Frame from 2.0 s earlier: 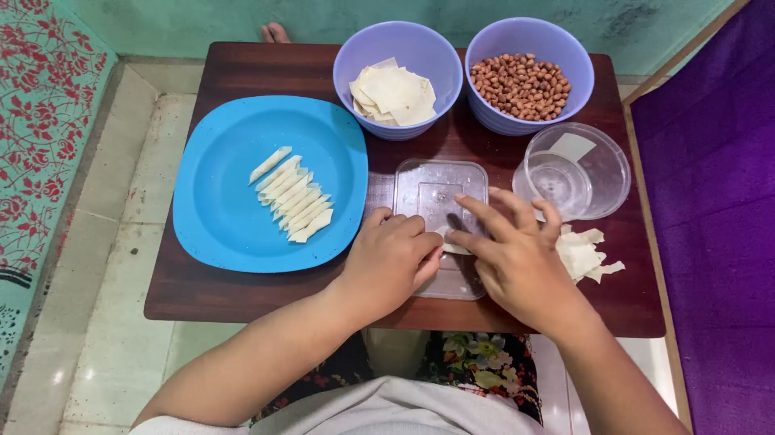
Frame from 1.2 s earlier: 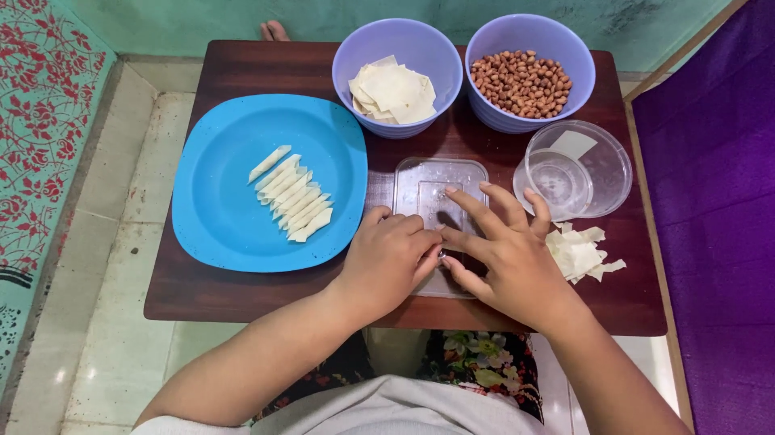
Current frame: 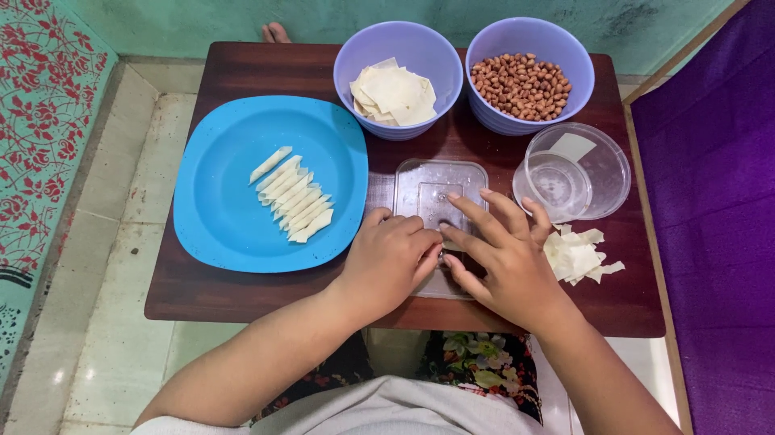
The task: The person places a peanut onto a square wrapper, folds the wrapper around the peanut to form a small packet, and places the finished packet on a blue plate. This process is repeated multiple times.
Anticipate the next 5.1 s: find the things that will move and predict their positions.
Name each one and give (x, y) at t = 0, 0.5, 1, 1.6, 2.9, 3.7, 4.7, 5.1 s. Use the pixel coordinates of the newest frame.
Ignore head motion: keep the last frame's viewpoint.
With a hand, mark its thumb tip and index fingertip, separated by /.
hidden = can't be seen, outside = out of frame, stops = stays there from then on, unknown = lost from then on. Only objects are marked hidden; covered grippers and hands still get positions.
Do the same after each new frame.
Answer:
left hand: (439, 245)/(439, 239) (439, 243)/(440, 237) (438, 241)/(439, 234) (438, 236)/(440, 228) (451, 240)/(444, 234) (455, 247)/(456, 244) (459, 255)/(460, 243) (461, 258)/(462, 243)
right hand: (445, 252)/(443, 230) (445, 244)/(447, 238) (445, 241)/(450, 237) (445, 237)/(449, 233) (455, 242)/(457, 211) (458, 240)/(458, 232) (458, 240)/(460, 236) (460, 237)/(461, 238)

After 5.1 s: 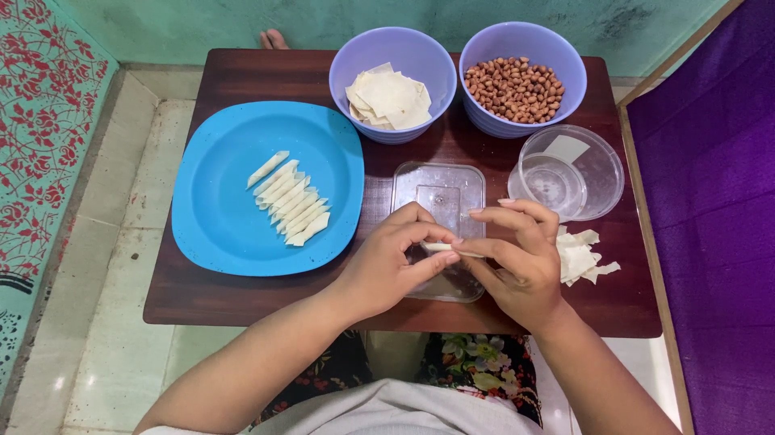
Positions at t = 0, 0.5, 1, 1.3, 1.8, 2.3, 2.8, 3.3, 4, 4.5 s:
right hand: (454, 240)/(455, 240) (458, 239)/(455, 243) (457, 239)/(458, 243) (460, 241)/(457, 245) (555, 204)/(550, 185) (537, 201)/(561, 208) (505, 269)/(498, 232) (462, 293)/(444, 239) (456, 255)/(451, 246) (454, 244)/(449, 238)

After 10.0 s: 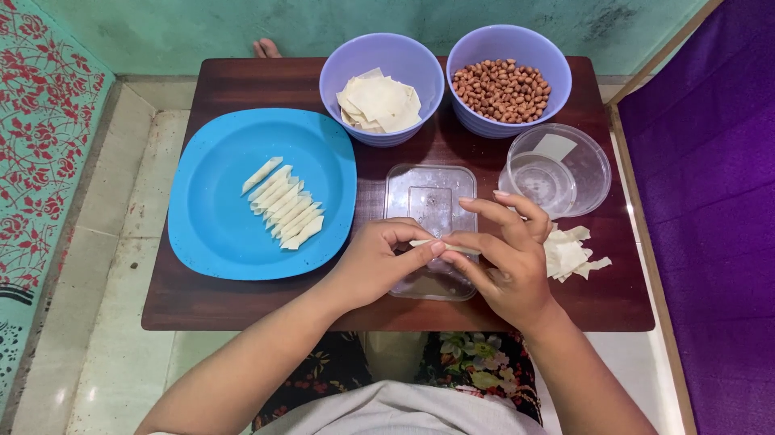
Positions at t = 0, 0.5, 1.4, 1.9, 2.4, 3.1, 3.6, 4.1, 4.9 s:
rolled white wrapper packet: (444, 245) (445, 244) (444, 247) (444, 246) (450, 244) (440, 242) (306, 204) (225, 155) (237, 174)
left hand: (439, 249)/(446, 251) (437, 248)/(444, 241) (437, 254)/(445, 247) (442, 258)/(447, 240) (436, 252)/(444, 243) (436, 249)/(439, 226) (303, 215)/(307, 206) (223, 170)/(221, 161) (232, 181)/(232, 179)
right hand: (443, 247)/(444, 237) (445, 246)/(447, 236) (444, 249)/(447, 241) (445, 248)/(449, 238) (442, 246)/(449, 222) (441, 244)/(442, 234) (322, 212)/(312, 201) (240, 161)/(242, 156) (253, 164)/(247, 172)

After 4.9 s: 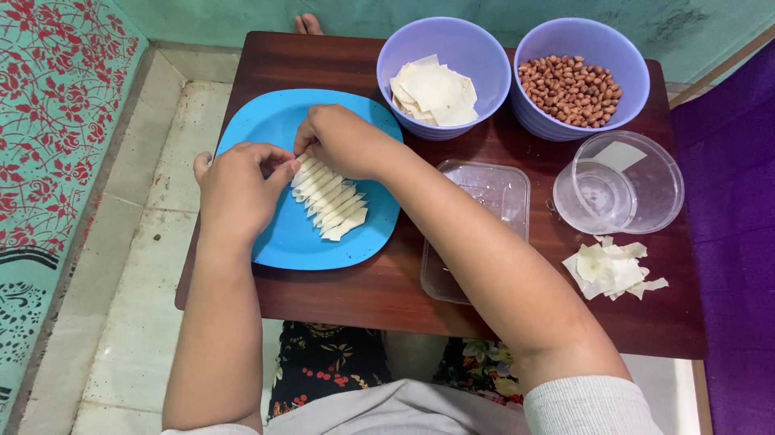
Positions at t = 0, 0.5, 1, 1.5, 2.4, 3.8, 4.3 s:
rolled white wrapper packet: (300, 158) (306, 157) (310, 152) (309, 151) hidden (316, 169) (316, 169)
square white wrapper: hidden hidden hidden hidden hidden (499, 234) (490, 252)
left hand: (290, 165)/(290, 163) (291, 165)/(291, 163) (292, 164)/(294, 161) (294, 161)/(294, 155) (406, 76)/(405, 83) (495, 237)/(492, 241) (487, 243)/(485, 242)
right hand: (312, 149)/(304, 156) (318, 151)/(309, 154) (330, 142)/(316, 142) (333, 146)/(320, 143) (447, 84)/(442, 84) (517, 233)/(504, 227) (522, 246)/(501, 239)

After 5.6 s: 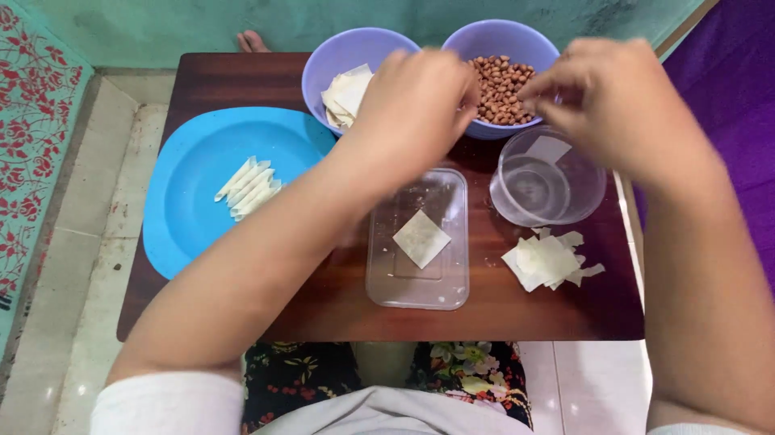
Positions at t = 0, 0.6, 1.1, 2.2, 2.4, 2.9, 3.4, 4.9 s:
peanut: hidden hidden hidden (495, 104) (471, 147) (416, 250) (418, 253) (419, 257)
left hand: (458, 108)/(456, 109) (494, 53)/(488, 63) (488, 59)/(484, 71) (485, 100)/(483, 103) (475, 167)/(466, 165) (416, 257)/(420, 250) (413, 258)/(413, 254) (410, 261)/(415, 254)
right hand: (539, 102)/(530, 89) (520, 66)/(525, 69) (512, 84)/(519, 77) (510, 113)/(504, 87) (503, 180)/(491, 158) (430, 261)/(419, 254) (426, 261)/(422, 256) (427, 274)/(426, 262)

